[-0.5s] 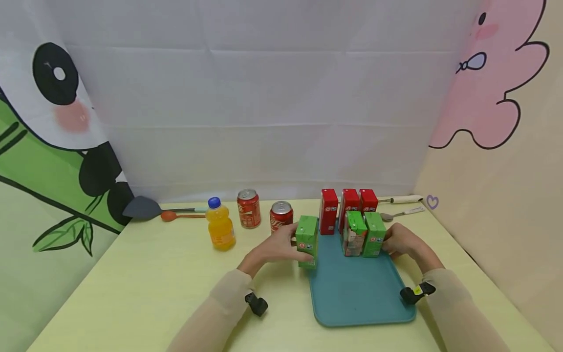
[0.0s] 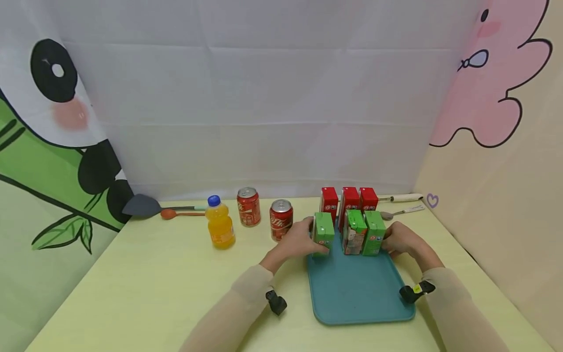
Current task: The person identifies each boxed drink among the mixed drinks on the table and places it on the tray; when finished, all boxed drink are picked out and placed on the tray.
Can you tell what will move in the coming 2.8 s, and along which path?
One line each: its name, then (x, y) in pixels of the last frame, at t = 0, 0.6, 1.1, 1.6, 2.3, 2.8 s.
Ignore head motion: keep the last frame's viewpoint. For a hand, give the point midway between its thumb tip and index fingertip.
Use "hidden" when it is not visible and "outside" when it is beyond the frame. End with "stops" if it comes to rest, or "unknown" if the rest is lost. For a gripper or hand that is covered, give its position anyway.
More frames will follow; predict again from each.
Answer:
green drink carton: (323, 233) (329, 234) (330, 234) stops
left hand: (317, 236) (324, 238) stops

